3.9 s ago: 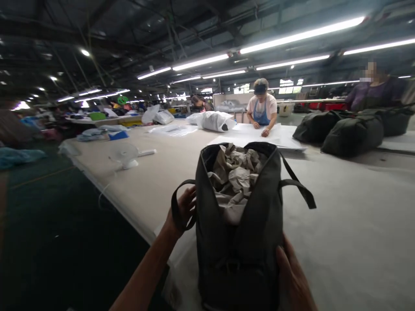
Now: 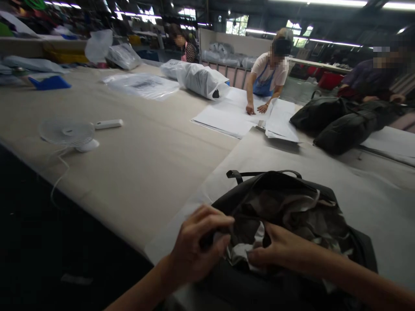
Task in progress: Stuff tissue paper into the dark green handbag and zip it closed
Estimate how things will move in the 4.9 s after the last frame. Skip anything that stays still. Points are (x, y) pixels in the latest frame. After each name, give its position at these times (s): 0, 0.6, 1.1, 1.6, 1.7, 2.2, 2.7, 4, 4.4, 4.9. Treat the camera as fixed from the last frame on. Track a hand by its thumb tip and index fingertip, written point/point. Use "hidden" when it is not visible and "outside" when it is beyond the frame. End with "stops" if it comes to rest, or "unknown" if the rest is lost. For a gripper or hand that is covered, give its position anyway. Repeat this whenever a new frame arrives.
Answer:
dark green handbag: (289, 242) (286, 261) (290, 263) (277, 251) (271, 251) (269, 250) hidden (288, 250) (288, 243) (285, 244)
crumpled tissue paper wad: (279, 229) (280, 241) (290, 242) (286, 231) (280, 231) (262, 219) (302, 214) (275, 227) (272, 233) (274, 236)
left hand: (230, 234)/(238, 219) (218, 206)/(224, 196) (231, 209)/(234, 211) (230, 247)/(250, 242) (243, 250)/(263, 226) (223, 221)/(223, 223) unknown
right hand: (249, 264)/(238, 237) (271, 261)/(266, 247) (221, 264)/(213, 241) (254, 236)/(247, 219) (278, 235)/(277, 243) (290, 245)/(288, 247) (260, 236)/(266, 243) (249, 239)/(262, 249) (274, 235)/(285, 249) (266, 224)/(277, 237)

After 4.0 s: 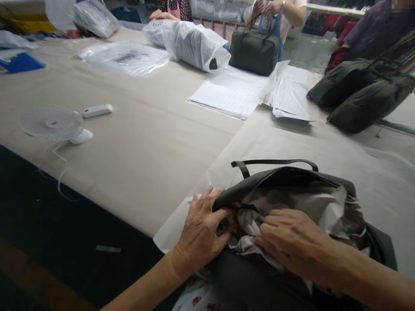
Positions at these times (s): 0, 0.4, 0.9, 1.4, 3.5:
dark green handbag: (298, 246) (299, 241) (295, 239) (289, 242) (270, 220)
crumpled tissue paper wad: (285, 225) (283, 232) (284, 233) (286, 233) hidden
left hand: (228, 224)/(236, 212) (229, 224)/(238, 212) (230, 218)/(235, 214) (236, 207)/(238, 186) (289, 267)/(270, 264)
right hand: (257, 237)/(271, 246) (285, 236)/(296, 248) (275, 221)/(286, 233) (272, 231)/(268, 218) unknown

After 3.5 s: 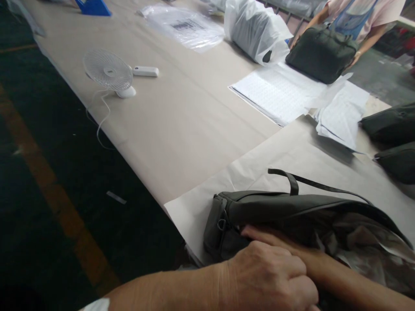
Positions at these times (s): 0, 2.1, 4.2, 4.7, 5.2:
dark green handbag: (311, 251) (239, 188) (228, 184) (225, 176) (230, 167)
left hand: outside/(299, 296) (217, 134)/(225, 117) (215, 170)/(232, 164) (217, 167)/(232, 164) unknown

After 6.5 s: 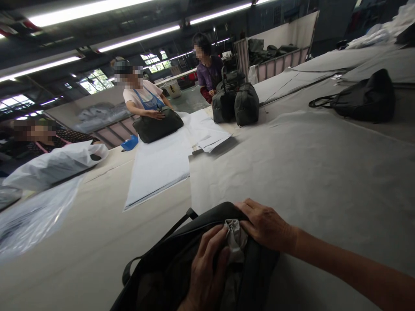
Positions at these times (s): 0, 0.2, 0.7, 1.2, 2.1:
dark green handbag: (198, 266) (201, 262) (202, 261) (192, 274) (196, 261)
crumpled tissue paper wad: (230, 246) (231, 245) (231, 270) (218, 270) (195, 269)
left hand: (222, 249)/(226, 231) (224, 248)/(230, 230) (233, 241)/(236, 227) unknown
right hand: (244, 222)/(234, 211) (240, 218)/(235, 216) (238, 217)/(241, 227) (238, 222)/(246, 226) (219, 289)/(244, 296)

